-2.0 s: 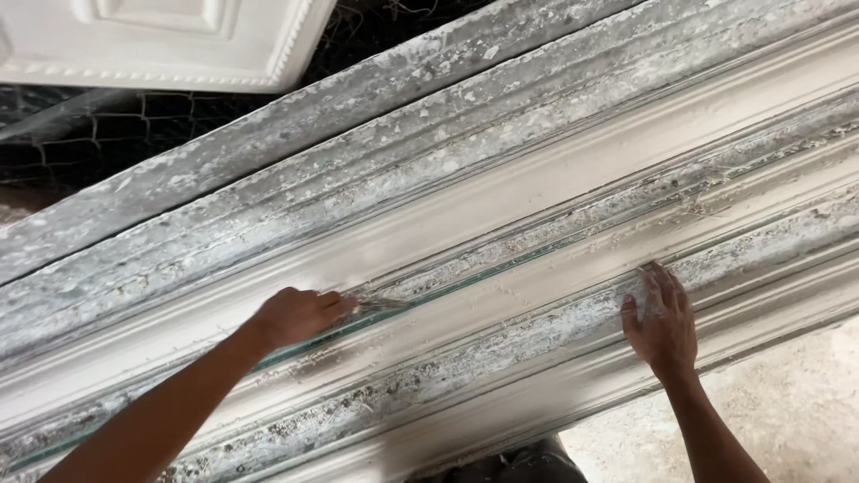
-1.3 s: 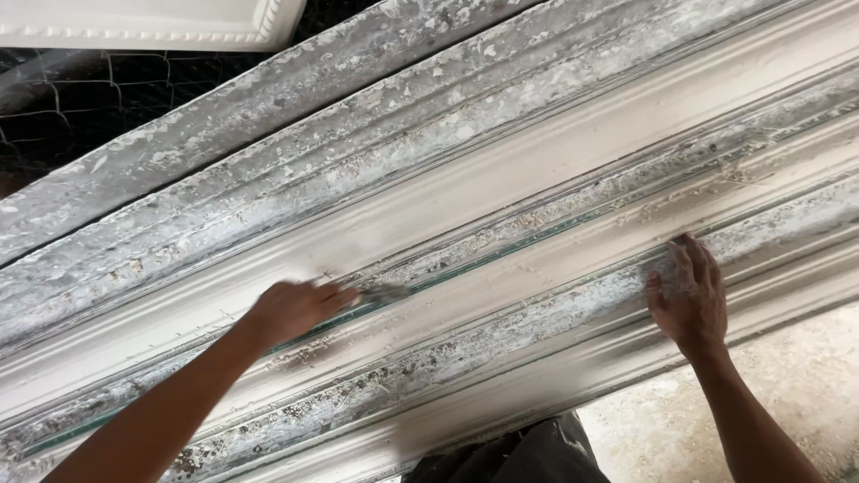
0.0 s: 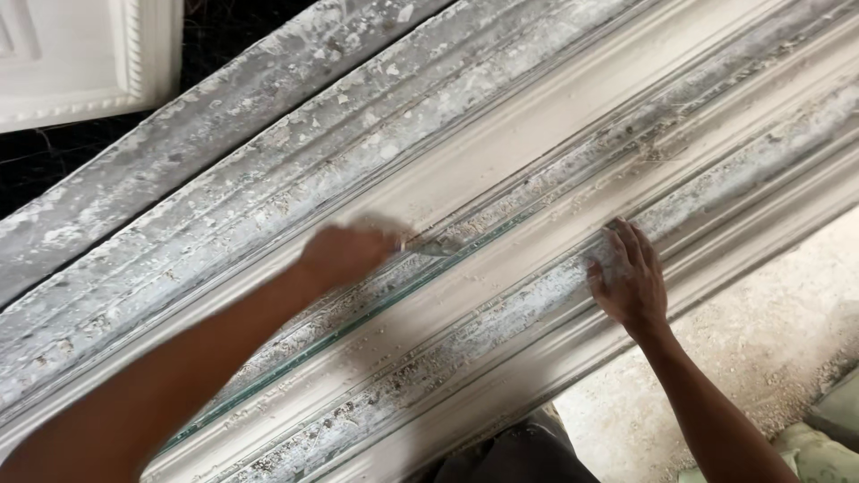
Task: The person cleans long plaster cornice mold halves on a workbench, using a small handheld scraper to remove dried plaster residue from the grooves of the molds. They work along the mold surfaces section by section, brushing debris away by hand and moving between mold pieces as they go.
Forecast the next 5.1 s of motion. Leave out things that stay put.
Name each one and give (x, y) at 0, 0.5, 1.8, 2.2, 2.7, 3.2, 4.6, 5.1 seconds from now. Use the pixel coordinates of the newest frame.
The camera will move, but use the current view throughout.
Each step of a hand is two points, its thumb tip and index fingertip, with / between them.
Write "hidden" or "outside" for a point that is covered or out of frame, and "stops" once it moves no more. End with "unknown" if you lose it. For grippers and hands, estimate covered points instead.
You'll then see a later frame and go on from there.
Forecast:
small metal scraper: (419, 244) (361, 295) (511, 188) (614, 120) (447, 241) (521, 194) (692, 106) (572, 162)
left hand: (383, 256)/(385, 252) (351, 315)/(361, 289) (485, 206)/(496, 190) (607, 136)/(603, 121) (442, 261)/(437, 233) (495, 216)/(511, 190) (668, 122)/(662, 124) (561, 182)/(547, 172)
right hand: (595, 258)/(611, 227) (591, 259)/(606, 228) (570, 272)/(585, 240) (709, 199)/(720, 160) (740, 161)/(753, 125) (751, 148)/(757, 113) (756, 154)/(762, 123) (734, 162)/(752, 126)

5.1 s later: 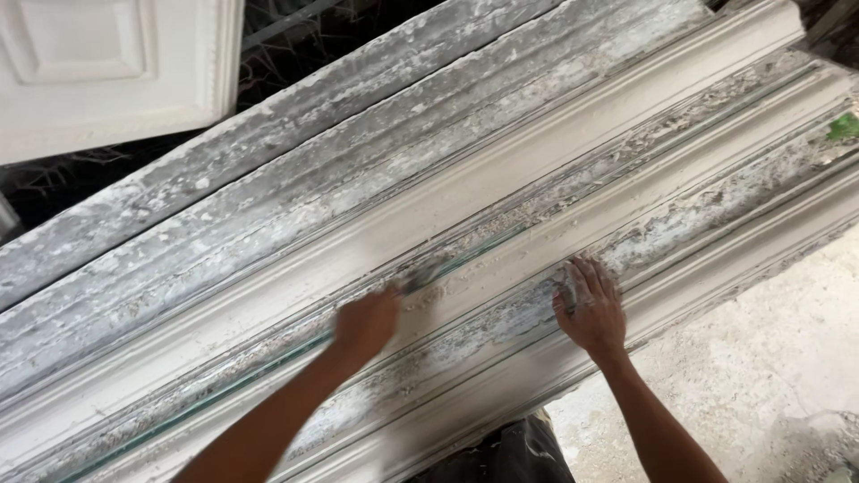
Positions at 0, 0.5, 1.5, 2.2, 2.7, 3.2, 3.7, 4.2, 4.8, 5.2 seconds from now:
small metal scraper: (413, 282) (530, 221) (429, 281) (514, 222) (614, 171) (455, 259) (536, 209) (581, 194) (633, 151) (649, 136)
left hand: (397, 300)/(394, 288) (493, 246)/(514, 212) (397, 309)/(422, 281) (497, 244)/(502, 223) (608, 193)/(599, 206) (425, 273)/(437, 256) (502, 221)/(522, 210) (552, 203)/(565, 196) (612, 162)/(618, 156) (634, 150)/(641, 138)
right hand: (558, 292)/(571, 261) (608, 267)/(616, 239) (669, 223)/(685, 186) (678, 219)/(691, 183) (678, 222)/(693, 188) (675, 229)/(690, 196) (680, 226)/(695, 195) (674, 231)/(692, 198) (657, 241)/(676, 204) (660, 244)/(664, 213)

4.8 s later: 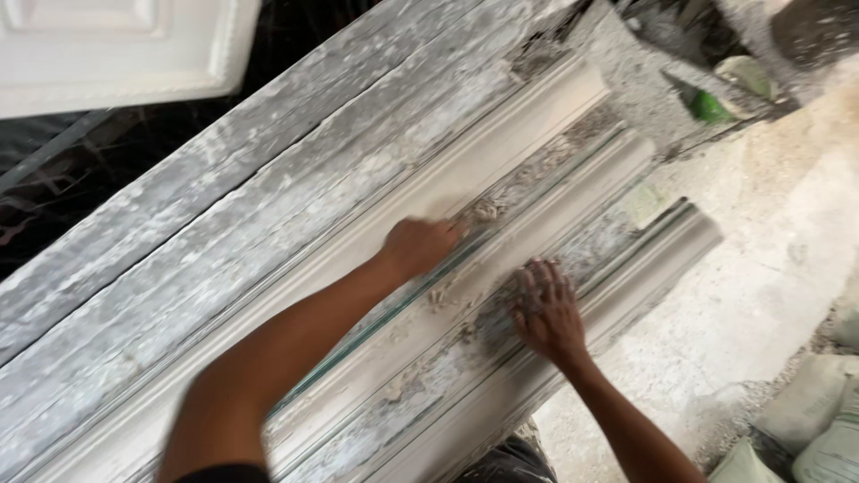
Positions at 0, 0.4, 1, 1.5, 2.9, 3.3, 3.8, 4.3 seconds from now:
small metal scraper: (468, 224) (483, 204) (549, 151) (511, 189) (498, 211) (507, 205) (535, 194) (452, 267)
left hand: (449, 239)/(456, 229) (470, 223)/(477, 206) (537, 157)/(539, 152) (501, 207)/(494, 184) (484, 237)/(482, 211) (485, 232)/(505, 204) (506, 218)/(507, 216) (448, 294)/(441, 281)
right hand: (510, 307)/(523, 267) (515, 308)/(517, 274) (611, 218)/(625, 183) (614, 217)/(629, 182) (624, 186)/(645, 166) (627, 186)/(639, 165) (625, 187)/(637, 169) (621, 197)/(636, 172)

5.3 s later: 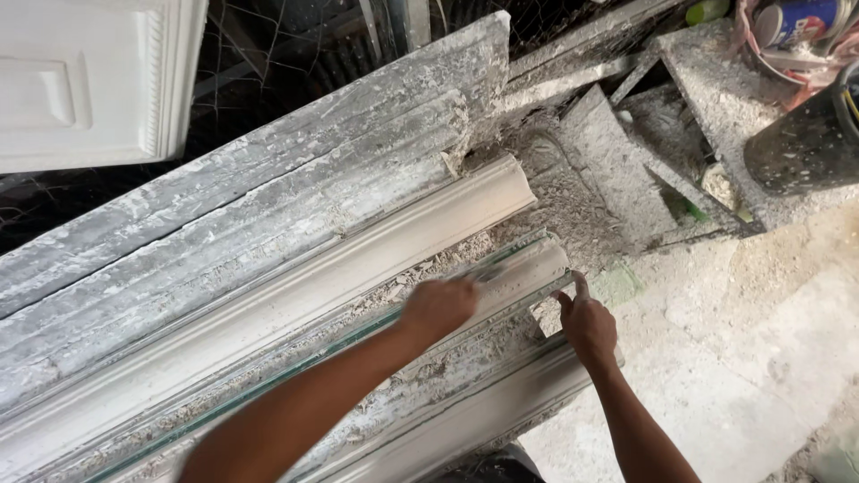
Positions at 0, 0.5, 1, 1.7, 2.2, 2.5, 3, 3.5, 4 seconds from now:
small metal scraper: (481, 275) (540, 246) (524, 237) (438, 295) outside outside outside outside outside
left hand: (464, 291)/(464, 284) (523, 259)/(523, 254) (505, 254)/(506, 244) (423, 326)/(418, 310) outside outside outside outside outside
right hand: (557, 294)/(576, 272) (556, 293)/(576, 272) (557, 291)/(578, 269) (568, 290)/(578, 259) (455, 300)/(451, 286) (285, 459)/(287, 446) outside outside outside

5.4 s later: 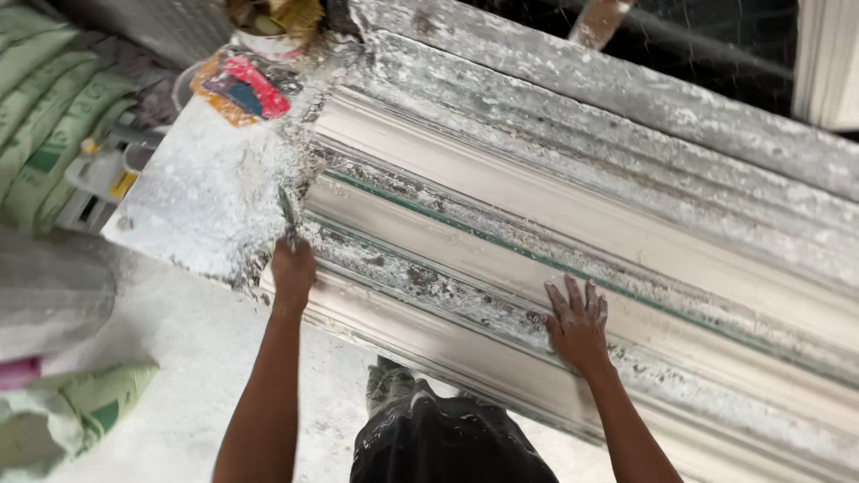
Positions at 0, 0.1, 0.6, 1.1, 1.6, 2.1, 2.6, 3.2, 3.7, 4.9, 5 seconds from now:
small metal scraper: (289, 221) (319, 250) (430, 286) (548, 328) (681, 384) (623, 354) (854, 461) outside outside outside outside
left hand: (315, 243)/(313, 255) (323, 271)/(323, 273) (404, 299)/(415, 294) (525, 346)/(534, 343) (658, 401)/(660, 392) (593, 368)/(603, 356) (828, 471)/(824, 462) outside outside outside outside
right hand: (545, 318)/(551, 289) (551, 324)/(562, 300) (568, 403)/(620, 396) (559, 408)/(633, 416) (566, 423)/(615, 423) (725, 481)/outside outside outside outside outside outside

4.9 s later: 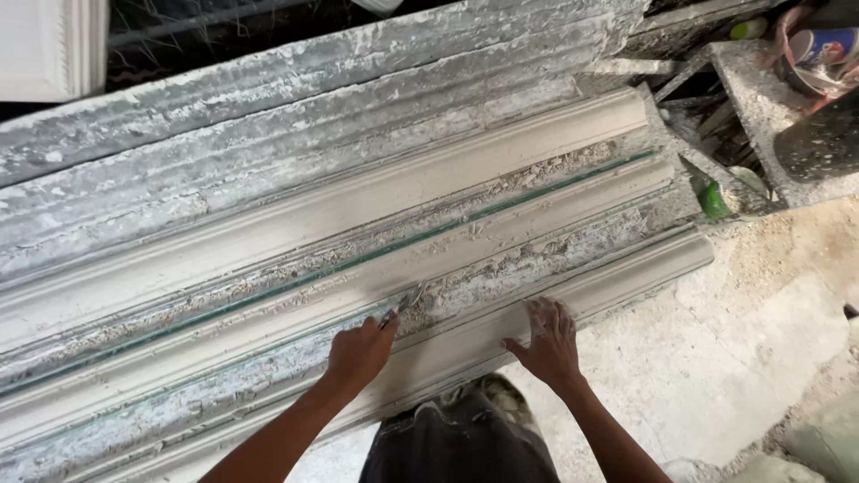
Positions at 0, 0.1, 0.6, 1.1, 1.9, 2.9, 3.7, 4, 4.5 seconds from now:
small metal scraper: (396, 310) (407, 302) (435, 297) (445, 288) (404, 310) (441, 300) (462, 287) (477, 276) (486, 271)
left hand: (393, 334)/(402, 316) (390, 333)/(400, 315) (419, 320)/(433, 303) (430, 313)/(439, 295) (378, 333)/(401, 306) (427, 320)/(442, 299) (446, 314)/(455, 288) (461, 304)/(467, 277) (457, 302)/(474, 274)
right hand: (503, 345)/(529, 301) (503, 345)/(528, 301) (540, 300)/(562, 263) (540, 300)/(569, 265) (546, 294)/(569, 262) (556, 269)/(575, 244) stops

